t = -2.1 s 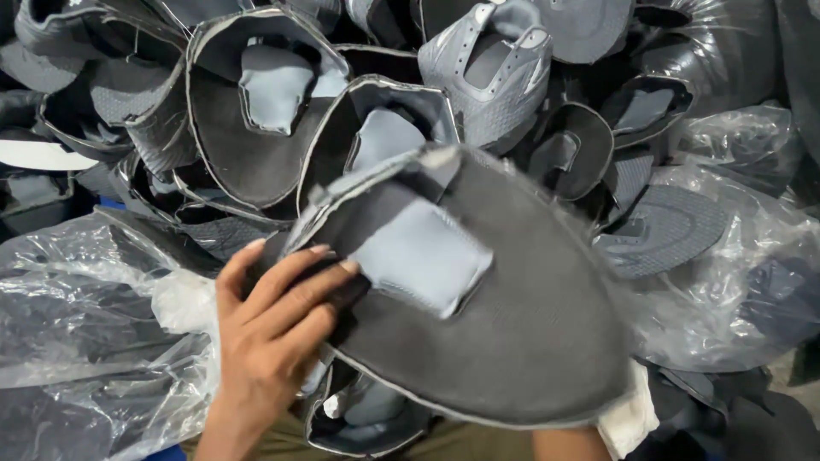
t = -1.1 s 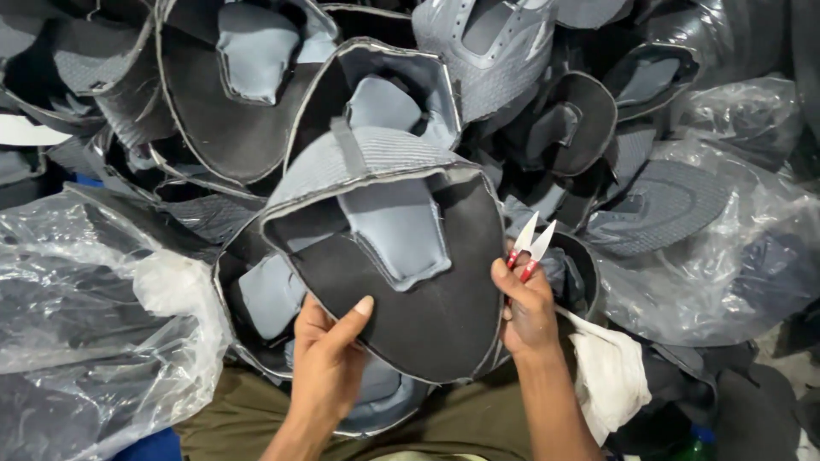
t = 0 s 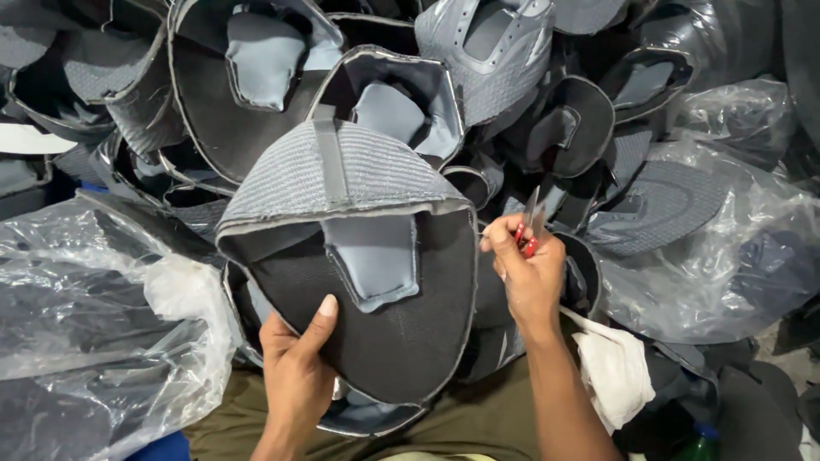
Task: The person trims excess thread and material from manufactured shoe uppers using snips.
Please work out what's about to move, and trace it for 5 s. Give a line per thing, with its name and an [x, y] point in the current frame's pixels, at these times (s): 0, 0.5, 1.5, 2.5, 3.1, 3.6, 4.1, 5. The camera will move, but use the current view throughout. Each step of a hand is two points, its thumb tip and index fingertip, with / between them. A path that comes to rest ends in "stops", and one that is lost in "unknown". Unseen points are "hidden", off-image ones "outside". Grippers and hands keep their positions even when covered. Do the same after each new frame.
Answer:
red-handled thread snips: [529, 228] [485, 256] hidden [500, 264] [527, 291] [483, 293] [434, 247] [383, 245]
grey shoe upper: [387, 105] [387, 105] [387, 105] [387, 105] [385, 140] [312, 177] [335, 207] [340, 194]
grey shoe upper: [250, 74] [250, 74] [250, 74] [250, 74] [250, 74] [166, 185] [185, 199] [185, 199]
left hand: [327, 304]/[328, 283] [315, 302]/[315, 278] [321, 312]/[322, 288] [78, 257]/[110, 226] [311, 187]/[299, 172] [277, 258]/[282, 249] [305, 322]/[275, 309] [336, 254]/[333, 255]
right hand: [495, 229]/[491, 233] [500, 257]/[478, 265] [502, 248]/[479, 269] [488, 274]/[479, 284] [514, 292]/[501, 304] [456, 292]/[452, 290] [400, 255]/[417, 229] [381, 259]/[390, 228]

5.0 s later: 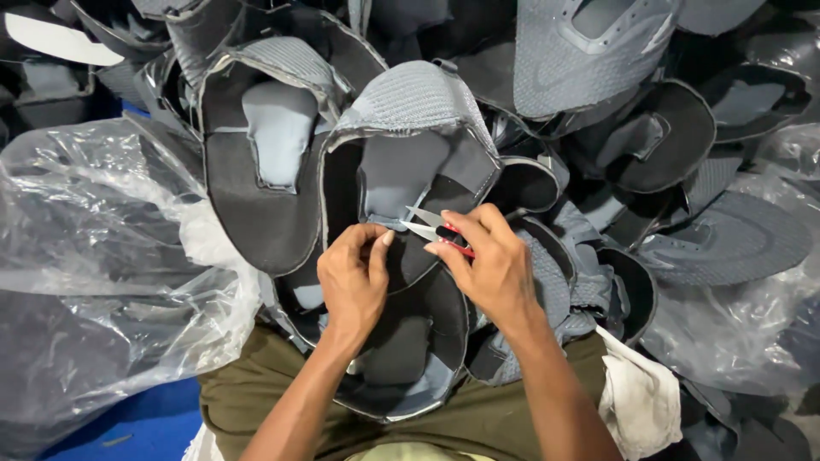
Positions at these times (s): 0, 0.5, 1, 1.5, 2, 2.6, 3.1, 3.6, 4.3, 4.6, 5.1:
red-handled thread snips: [437, 232] [419, 229] [429, 236] [394, 220] [376, 225] [513, 244] [505, 204] [504, 234] [503, 281] [451, 256] [449, 249]
grey shoe upper: [404, 173] [398, 170] [397, 173] [391, 171] [389, 173] [395, 200] [399, 198] [374, 306] [384, 268] [379, 277] [384, 281]
grey shoe upper: [266, 154] [266, 154] [266, 154] [266, 154] [266, 154] [266, 154] [266, 154] [258, 143] [206, 266] [218, 279] [221, 272]
left hand: [386, 233]/[383, 233] [384, 232]/[380, 235] [347, 246]/[341, 238] [348, 225]/[343, 225] [344, 226]/[340, 229] [221, 261]/[204, 251] [321, 244]/[308, 240] [263, 275]/[335, 272] [333, 250]/[305, 217] [326, 266]/[301, 243] [360, 325]/[344, 299]
right hand: [433, 246]/[447, 216] [419, 238]/[430, 221] [420, 247]/[434, 221] [395, 234]/[408, 209] [381, 234]/[390, 214] [490, 249]/[503, 229] [469, 205]/[480, 210] [504, 236]/[500, 232] [470, 269]/[469, 253] [407, 271]/[428, 237] [409, 272]/[436, 238]

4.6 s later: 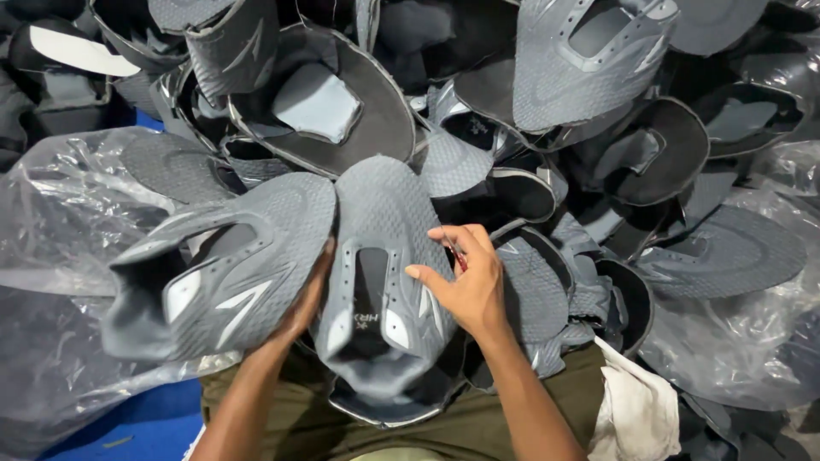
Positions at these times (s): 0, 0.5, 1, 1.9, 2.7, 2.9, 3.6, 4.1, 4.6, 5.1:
red-handled thread snips: [455, 257] [453, 251] [466, 285] [400, 254] [384, 257] [382, 256] [376, 256] [450, 263] [579, 250] [524, 258]
grey shoe upper: [382, 275] [386, 279] [394, 285] [384, 279] [379, 280] [380, 280] [383, 279] [374, 278] [463, 212] [417, 219]
grey shoe upper: [224, 266] [231, 256] [231, 256] [231, 256] [231, 256] [231, 256] [231, 256] [246, 248] [232, 265] [232, 265]
left hand: [331, 261]/[306, 237] [362, 320]/[347, 293] [410, 263]/[387, 249] [371, 238]/[363, 241] [326, 271]/[331, 261] [325, 269]/[327, 255] [325, 264]/[326, 255] [223, 183]/[218, 187] [290, 238]/[290, 212] [394, 279]/[331, 221]
right hand: [410, 271]/[433, 238] [412, 271]/[440, 240] [436, 301]/[459, 262] [402, 264]/[414, 250] [387, 271]/[395, 248] [383, 268]/[390, 246] [381, 264]/[389, 251] [434, 277]/[450, 256] [538, 272]/[563, 271] [503, 255]/[516, 240]

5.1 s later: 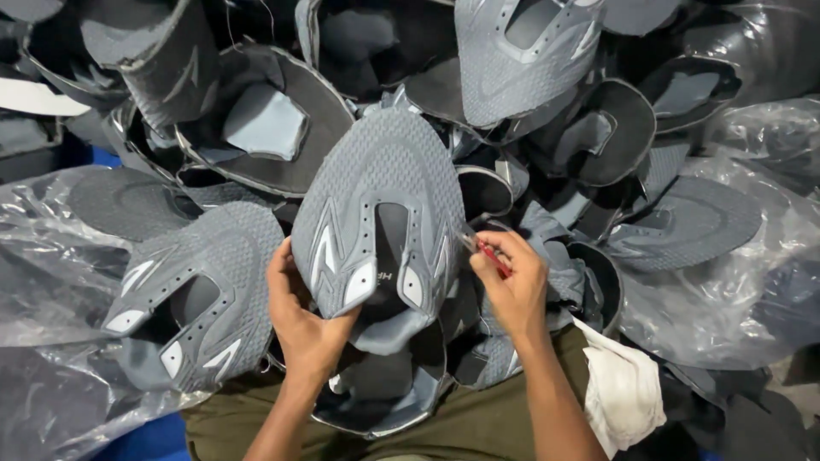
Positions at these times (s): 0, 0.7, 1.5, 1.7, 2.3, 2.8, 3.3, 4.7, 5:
red-handled thread snips: [486, 254] [450, 265] [451, 261] [480, 258] [481, 258] [488, 243] [500, 239] [429, 308] [442, 379]
grey shoe upper: [382, 228] [391, 228] [394, 227] [393, 228] [395, 232] [395, 229] [392, 235] [384, 263] [386, 266]
left hand: [364, 287]/[297, 238] [377, 290]/[307, 240] [372, 294]/[309, 243] [373, 296]/[309, 244] [371, 295]/[309, 246] [372, 297]/[310, 249] [374, 303]/[301, 253] [332, 263]/[338, 251] [327, 261]/[336, 253]
right hand: [465, 252]/[477, 237] [436, 270]/[456, 261] [434, 270]/[458, 258] [458, 262]/[480, 254] [462, 263]/[484, 257] [465, 248]/[482, 245] [491, 247]/[496, 237] [426, 280]/[405, 253] [427, 361]/[404, 335]

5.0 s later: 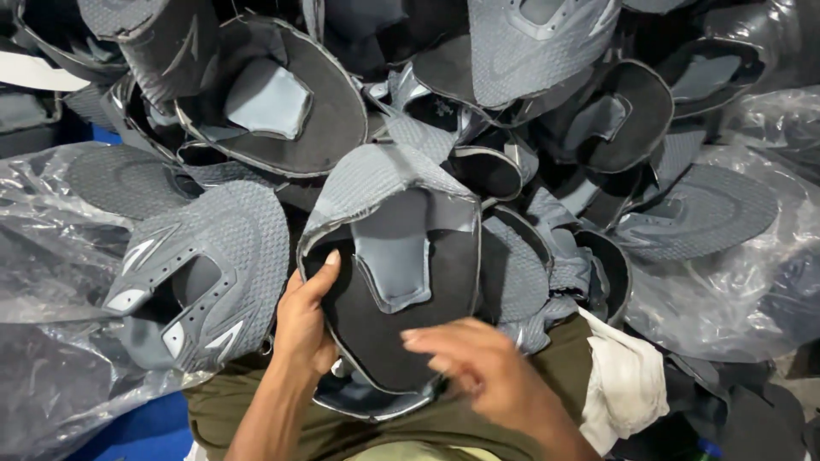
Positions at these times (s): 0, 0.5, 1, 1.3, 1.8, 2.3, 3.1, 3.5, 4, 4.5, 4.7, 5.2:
red-handled thread snips: [448, 382] [549, 288] [512, 298] [528, 299] [505, 322] [413, 208] [502, 232] [500, 269] [427, 239] [403, 228] [408, 231] [430, 235]
grey shoe upper: [391, 262] [413, 269] [351, 361] hidden hidden hidden hidden hidden hidden hidden hidden hidden
grey shoe upper: [199, 278] [199, 278] [199, 278] [199, 278] [199, 278] [204, 243] [207, 253] stops
grey shoe upper: hidden hidden [330, 257] [330, 257] [330, 257] [335, 246] [402, 239] [386, 240] [379, 242] stops
left hand: [330, 257]/[339, 247] [358, 299]/[363, 266] [268, 340]/[292, 307] [152, 296]/[173, 267] [279, 180]/[259, 164] [291, 278]/[214, 226] [415, 255]/[387, 216] [417, 255]/[381, 208] [413, 254]/[380, 215] [414, 253]/[381, 221] [414, 252]/[380, 224] [401, 258]/[375, 232]
right hand: [432, 362]/[410, 335] [489, 294]/[481, 276] [488, 296]/[472, 298] [502, 300]/[482, 302] [472, 329]/[465, 315] [386, 224]/[406, 214] [467, 240]/[476, 245] [471, 269]/[489, 247] [426, 255]/[430, 218] [418, 239]/[416, 214] [419, 242]/[416, 218] [432, 244]/[434, 224]

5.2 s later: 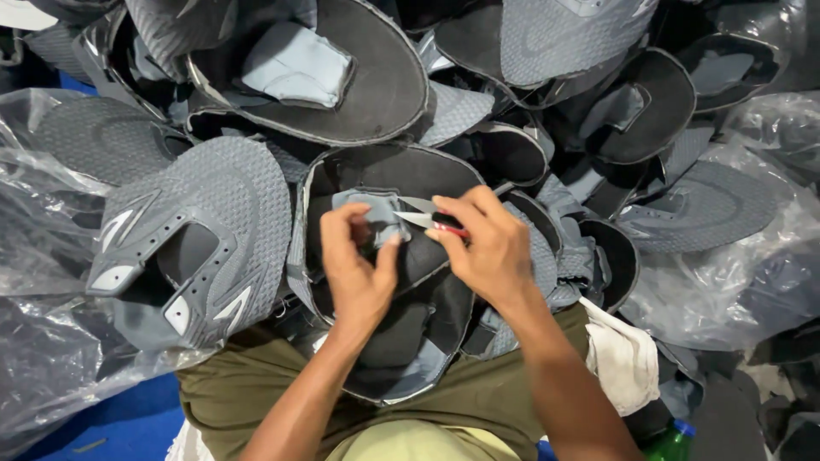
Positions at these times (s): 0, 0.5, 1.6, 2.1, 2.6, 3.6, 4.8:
red-handled thread snips: [433, 219] [454, 240] [420, 247] [413, 237] [480, 235] [518, 234] [480, 275]
grey shoe upper: [382, 224] [389, 222] [372, 224] [372, 226] [382, 228] [397, 240] [274, 308]
left hand: [400, 242]/[374, 214] [395, 241]/[379, 224] [387, 262]/[397, 271] [399, 279]/[405, 287] [338, 263]/[331, 245] [275, 222]/[270, 223] [232, 285]/[226, 224]
right hand: [434, 229]/[438, 208] [443, 255]/[453, 225] [426, 254]/[430, 228] [415, 245]/[419, 227] [443, 243]/[448, 229] [477, 247]/[481, 236] [457, 285]/[471, 264]

